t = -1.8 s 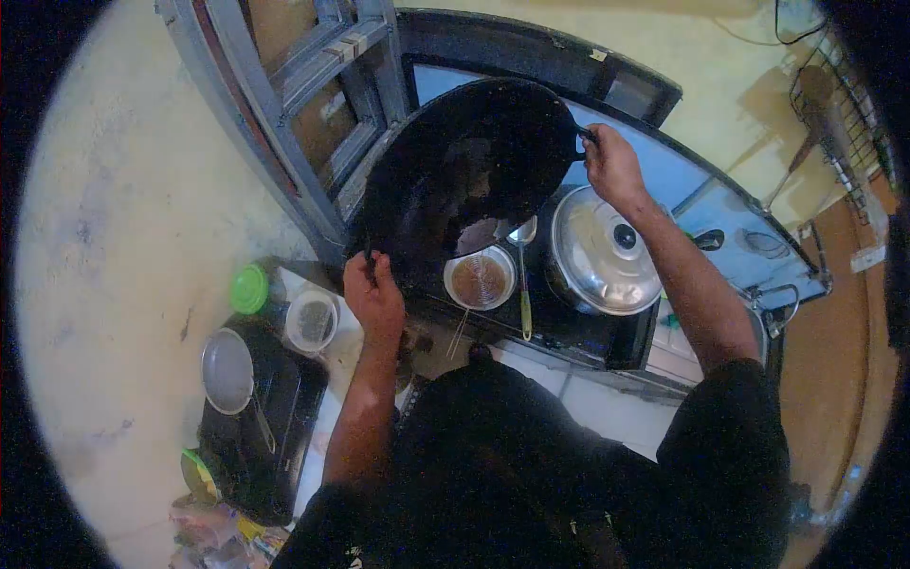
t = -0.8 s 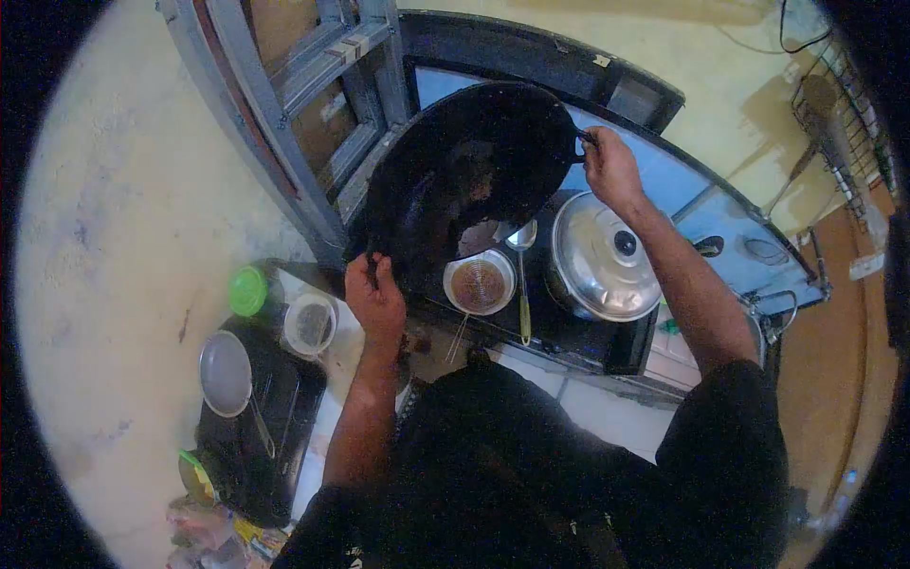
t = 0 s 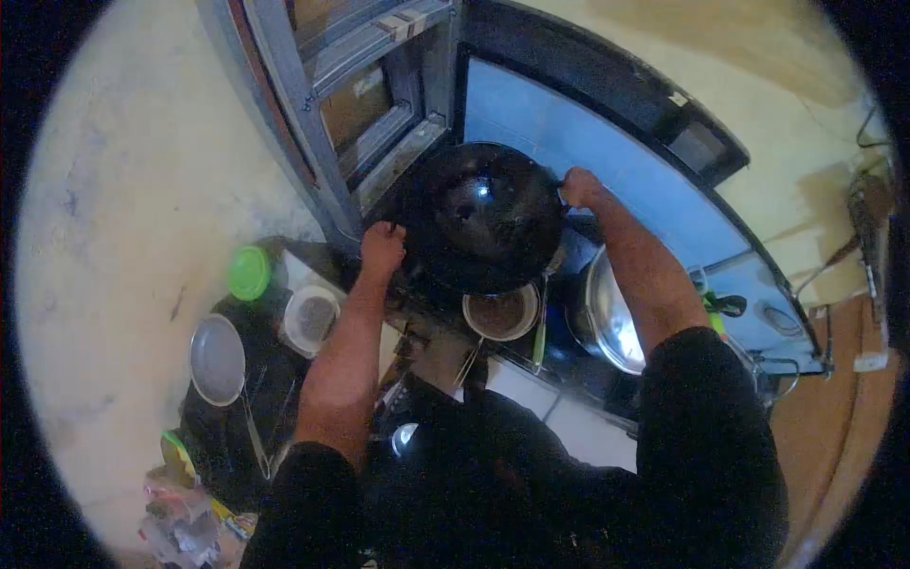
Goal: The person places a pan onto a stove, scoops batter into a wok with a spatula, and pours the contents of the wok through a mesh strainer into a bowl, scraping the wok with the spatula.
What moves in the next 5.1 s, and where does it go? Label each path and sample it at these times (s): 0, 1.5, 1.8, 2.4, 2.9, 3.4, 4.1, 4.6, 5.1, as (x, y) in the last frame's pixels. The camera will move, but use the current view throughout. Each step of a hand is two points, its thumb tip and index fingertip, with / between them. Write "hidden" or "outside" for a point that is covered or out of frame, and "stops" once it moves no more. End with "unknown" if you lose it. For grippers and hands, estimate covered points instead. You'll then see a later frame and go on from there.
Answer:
metal spatula with green handle: (545, 306) (545, 306) (545, 306) (545, 306) (545, 306) (545, 306) (553, 288) (560, 273) (539, 236)
left hand: (400, 228)/(393, 238) (398, 223)/(404, 227) (396, 217)/(399, 220) (398, 223)/(393, 231) (477, 326)/(469, 335) (473, 327)/(463, 333) (446, 353)/(435, 351) (371, 473)/(368, 476) (381, 500)/(372, 501)
right hand: (565, 192)/(570, 194) (541, 198)/(548, 197) (545, 208)/(551, 205) (522, 338)/(530, 340) (525, 324)/(534, 321) (533, 341)/(539, 340) (541, 343)/(561, 321) (556, 351)/(572, 327) (551, 265)/(563, 267)

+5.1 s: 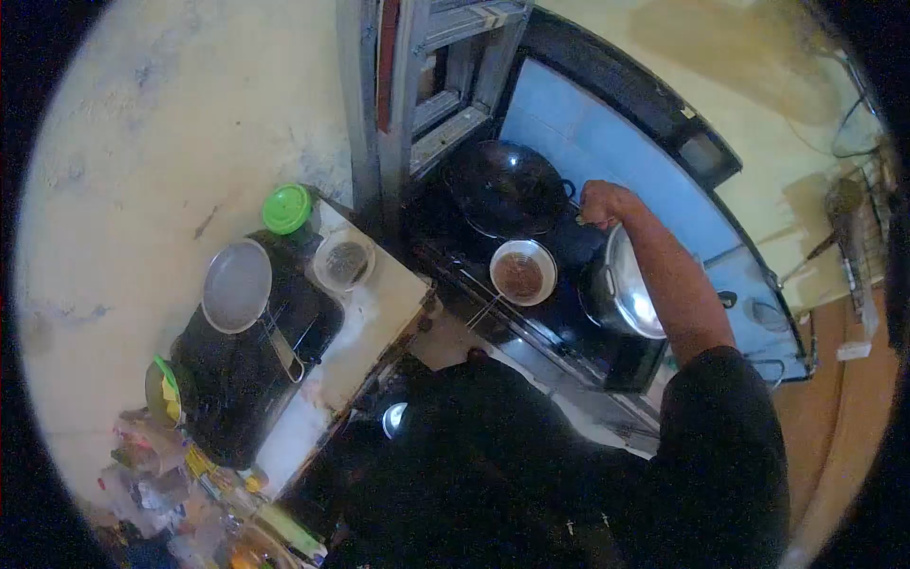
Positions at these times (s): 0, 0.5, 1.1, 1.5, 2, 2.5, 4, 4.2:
metal spatula with green handle: (569, 208) (516, 195) (536, 220) (565, 291) (567, 293) (569, 310) (570, 163) (546, 169)
left hand: (383, 460)/(372, 461) (386, 460)/(375, 459) (372, 455)/(365, 453) (362, 440)/(365, 443) (367, 463)/(371, 455) (368, 462)/(368, 453) (472, 225)/(462, 228) (472, 223)/(464, 226)
right hand: (586, 219)/(595, 223) (536, 224)/(536, 217) (561, 264)/(563, 250) (600, 336)/(592, 314) (606, 347)/(599, 328) (601, 360)/(598, 341) (602, 156)/(599, 155) (585, 161)/(579, 158)

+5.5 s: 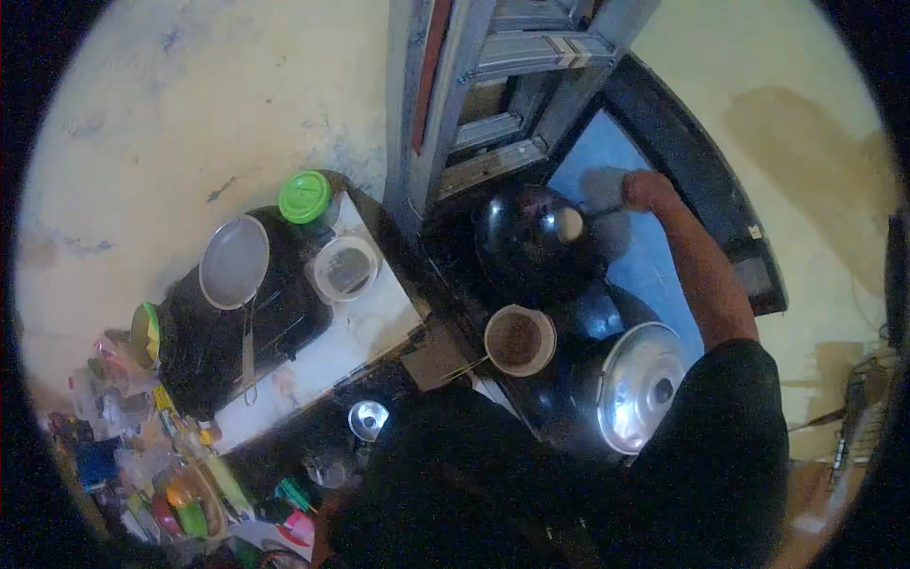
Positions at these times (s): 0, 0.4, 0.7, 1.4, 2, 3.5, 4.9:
metal spatula with green handle: (596, 215) (558, 243) (539, 247) (577, 289) (556, 368) (607, 285) (601, 234)
left hand: (347, 486)/(354, 487) (324, 488)/(338, 489) (311, 496)/(322, 488) (321, 474)/(329, 475) (303, 461)/(311, 456) (339, 470)/(345, 463) (343, 467)/(343, 454)
right hand: (625, 200)/(630, 196) (602, 240)/(603, 241) (584, 245)/(581, 244) (632, 282)/(630, 272) (602, 399)/(600, 390) (631, 273)/(638, 272) (632, 222)/(633, 217)

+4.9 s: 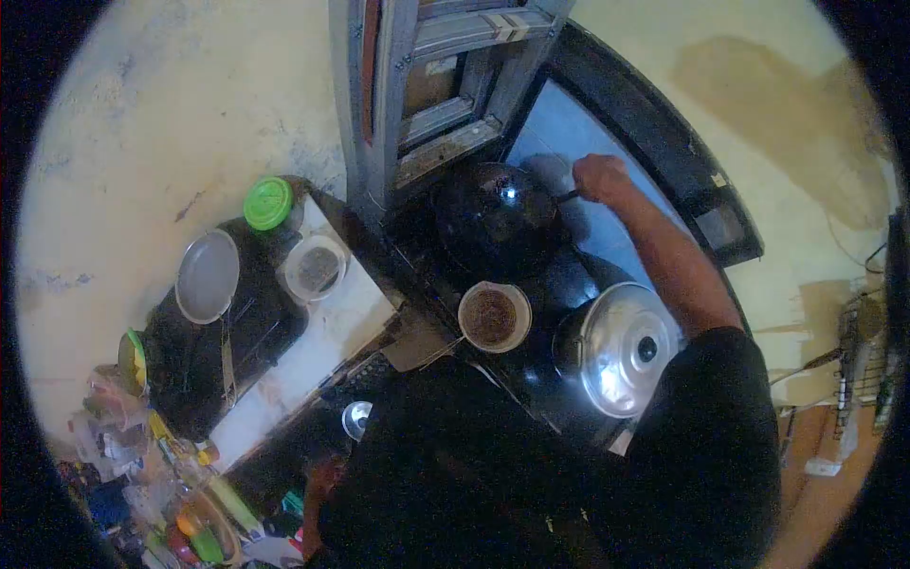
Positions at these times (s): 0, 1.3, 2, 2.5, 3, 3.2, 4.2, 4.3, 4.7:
metal spatula with green handle: (559, 199) (566, 203) (581, 205) (576, 232) (513, 222) (502, 215) (533, 339) (531, 344) (532, 356)
left hand: (340, 468)/(338, 456) (349, 477)/(343, 464) (347, 469)/(343, 460) (333, 463)/(326, 459) (351, 496)/(348, 490) (345, 493)/(343, 485) (307, 446)/(311, 445) (304, 452)/(307, 450) (307, 451)/(315, 462)
right hand: (588, 184)/(590, 179) (596, 183)/(600, 181) (621, 206)/(618, 202) (606, 211)/(609, 211) (557, 233)/(555, 231) (544, 232)/(539, 230) (582, 388)/(573, 358) (578, 394)/(569, 362) (573, 403)/(569, 379)

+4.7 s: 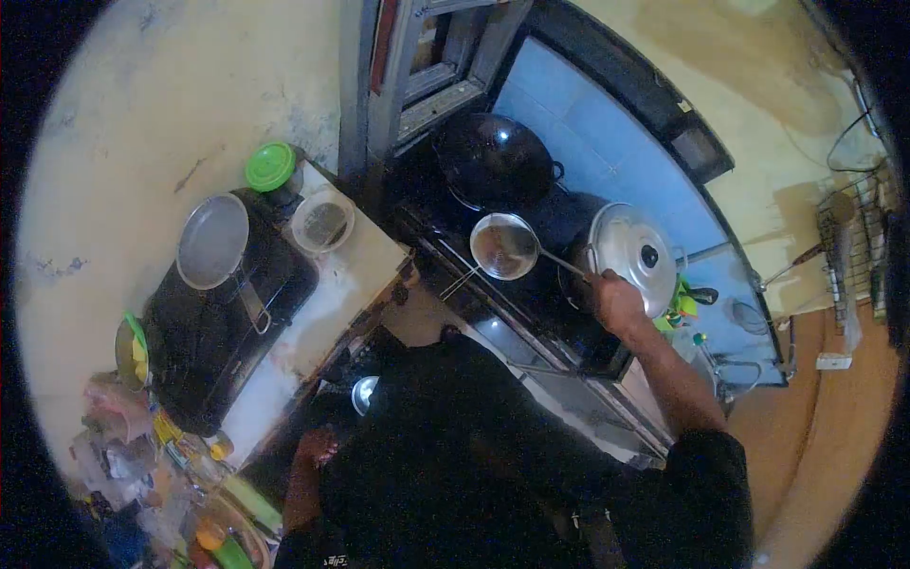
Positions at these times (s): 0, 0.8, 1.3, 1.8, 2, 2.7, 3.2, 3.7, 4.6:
metal spatula with green handle: (553, 259) (583, 176) (524, 140) (515, 121) (519, 100) (512, 101) (502, 102) (506, 93) (527, 104)
left hand: (326, 427)/(337, 437) (338, 418)/(343, 424) (358, 438)/(372, 433) (366, 428)/(368, 425) (368, 435)/(371, 431) (369, 440)/(378, 442) (373, 447)/(381, 449) (375, 448)/(382, 448) (394, 444)/(391, 440)
right hand: (599, 297)/(591, 275) (624, 179)/(621, 175) (557, 129)/(558, 131) (545, 103)/(544, 103) (545, 83)/(545, 81) (524, 86)/(522, 84) (514, 90)/(506, 89) (518, 81)/(511, 80) (555, 82)/(555, 80)

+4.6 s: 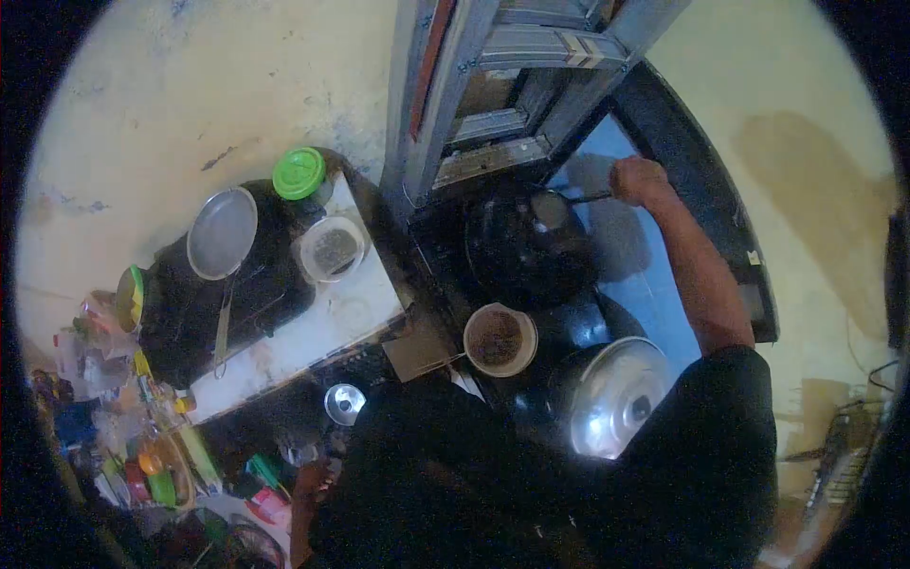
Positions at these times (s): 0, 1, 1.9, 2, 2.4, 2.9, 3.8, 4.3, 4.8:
metal spatula with green handle: (579, 201) (555, 234) (554, 278) (549, 304) (530, 379) (530, 394) (552, 282) (609, 230) (596, 211)
left hand: (332, 468)/(333, 462) (319, 464)/(326, 472) (309, 458)/(312, 448) (306, 454)/(311, 445) (289, 426)/(297, 429) (292, 415)/(298, 422) (303, 444)/(315, 439) (306, 435)/(318, 443) (312, 446)/(318, 449)
right hand: (619, 184)/(621, 181) (597, 227)/(599, 222) (621, 288)/(616, 279) (614, 329)/(609, 320) (571, 429)/(571, 410) (565, 448)/(572, 428) (590, 293)/(593, 294) (645, 224)/(650, 220) (625, 198)/(629, 196)

